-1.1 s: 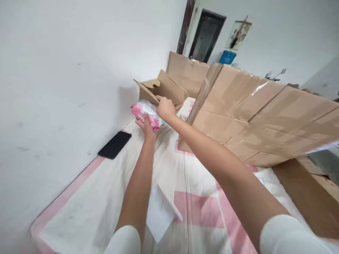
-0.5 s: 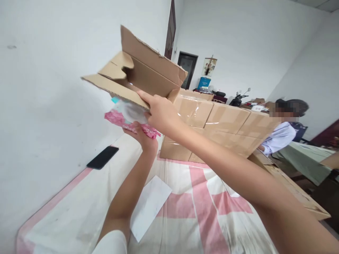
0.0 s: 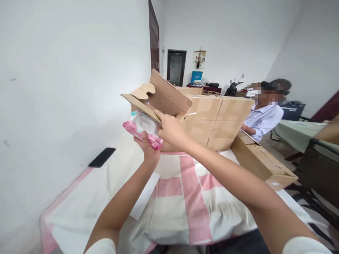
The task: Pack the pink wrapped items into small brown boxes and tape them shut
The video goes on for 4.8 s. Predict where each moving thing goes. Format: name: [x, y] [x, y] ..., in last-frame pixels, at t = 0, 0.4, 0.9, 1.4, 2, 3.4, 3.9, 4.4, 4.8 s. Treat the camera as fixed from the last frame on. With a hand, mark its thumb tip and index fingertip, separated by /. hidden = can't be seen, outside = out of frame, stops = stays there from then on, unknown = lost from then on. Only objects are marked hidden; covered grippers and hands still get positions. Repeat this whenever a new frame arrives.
small brown cardboard box: [159, 106] [192, 148] [204, 161] [207, 161] [207, 158] [201, 162] [201, 164] [201, 168] [198, 169]
pink and white wrapped packet: [143, 130] [173, 169] [182, 185] [184, 184] [183, 184] [181, 192] [185, 194] [181, 202] [196, 199]
left hand: [143, 131]/[137, 128] [163, 162]/[170, 157] [180, 178]/[177, 175] [180, 193]/[170, 175] [175, 189]/[184, 176] [180, 198]/[182, 184] [186, 206]/[185, 184] [181, 213]/[179, 196] [192, 208]/[189, 185]
right hand: [162, 127]/[153, 111] [202, 158]/[195, 158] [224, 171]/[214, 160] [225, 171]/[215, 160] [225, 169]/[216, 157] [219, 173]/[209, 161] [216, 174]/[209, 167] [218, 170]/[215, 164] [215, 174]/[212, 173]

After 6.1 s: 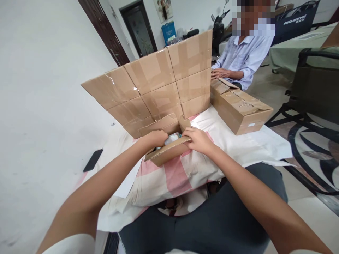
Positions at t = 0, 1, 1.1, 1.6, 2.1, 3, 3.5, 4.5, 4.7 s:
pink and white wrapped packet: [171, 140] [171, 144] [168, 141] [168, 146] [170, 147] [174, 151] [172, 149] [167, 148] [167, 148]
left hand: [164, 144]/[165, 143] [167, 147]/[165, 142] [165, 146]/[165, 143] [168, 144]/[162, 144] [165, 143]/[164, 145] [170, 155]/[166, 151] [170, 155]/[166, 147] [160, 141]/[163, 140] [160, 140]/[163, 140]
right hand: [186, 140]/[182, 139] [170, 124]/[171, 131] [169, 131]/[172, 136] [173, 141]/[173, 142] [173, 141]/[174, 141] [179, 147]/[177, 149] [173, 144]/[174, 143] [169, 143]/[168, 143] [168, 140]/[169, 143]

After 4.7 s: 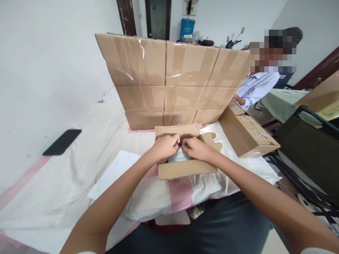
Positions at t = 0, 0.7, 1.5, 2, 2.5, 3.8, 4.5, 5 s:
left hand: [175, 145]/[177, 145] [158, 142]/[159, 133] [175, 157]/[175, 152] [177, 164]/[175, 152] stops
right hand: [184, 148]/[184, 151] [219, 151]/[201, 142] [218, 134]/[212, 134] [207, 135]/[206, 141] [206, 137]/[206, 139] [204, 139]/[208, 144] stops

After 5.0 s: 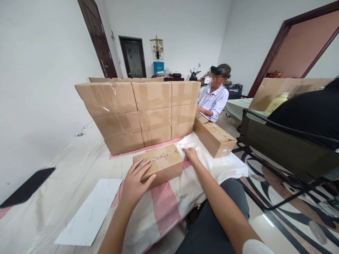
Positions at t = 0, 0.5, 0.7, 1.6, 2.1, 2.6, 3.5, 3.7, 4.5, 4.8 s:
right hand: [182, 149]/[186, 152] [185, 151]/[186, 155] [185, 151]/[187, 154] [185, 151]/[185, 155] [185, 152]/[188, 156] [188, 153]/[188, 155] [185, 155]/[188, 156] stops

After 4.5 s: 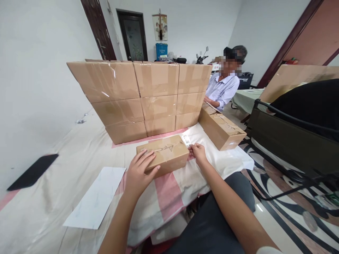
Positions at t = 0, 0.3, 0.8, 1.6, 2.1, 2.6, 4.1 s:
left hand: [157, 165]/[156, 156] [157, 165]/[156, 155] [157, 165]/[155, 156] [156, 165]/[156, 157] [156, 165]/[156, 157] [155, 165]/[155, 156] [154, 179]/[152, 187]
right hand: [189, 146]/[195, 149] [190, 146]/[195, 149] [191, 147]/[195, 150] [191, 149]/[193, 153] [190, 145]/[193, 150] [192, 143]/[196, 152] [158, 184]/[160, 187]

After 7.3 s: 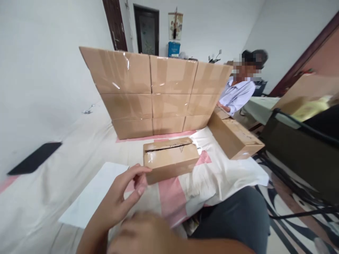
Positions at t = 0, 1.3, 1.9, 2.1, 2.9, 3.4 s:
small brown cardboard box: [171, 159] [171, 156] [168, 157] [171, 158] [166, 166] [186, 173]
left hand: [142, 181]/[148, 172] [152, 154]/[153, 151] [154, 154]/[149, 144] [156, 152]/[151, 152] [147, 157]/[148, 153] [132, 156]/[138, 142]

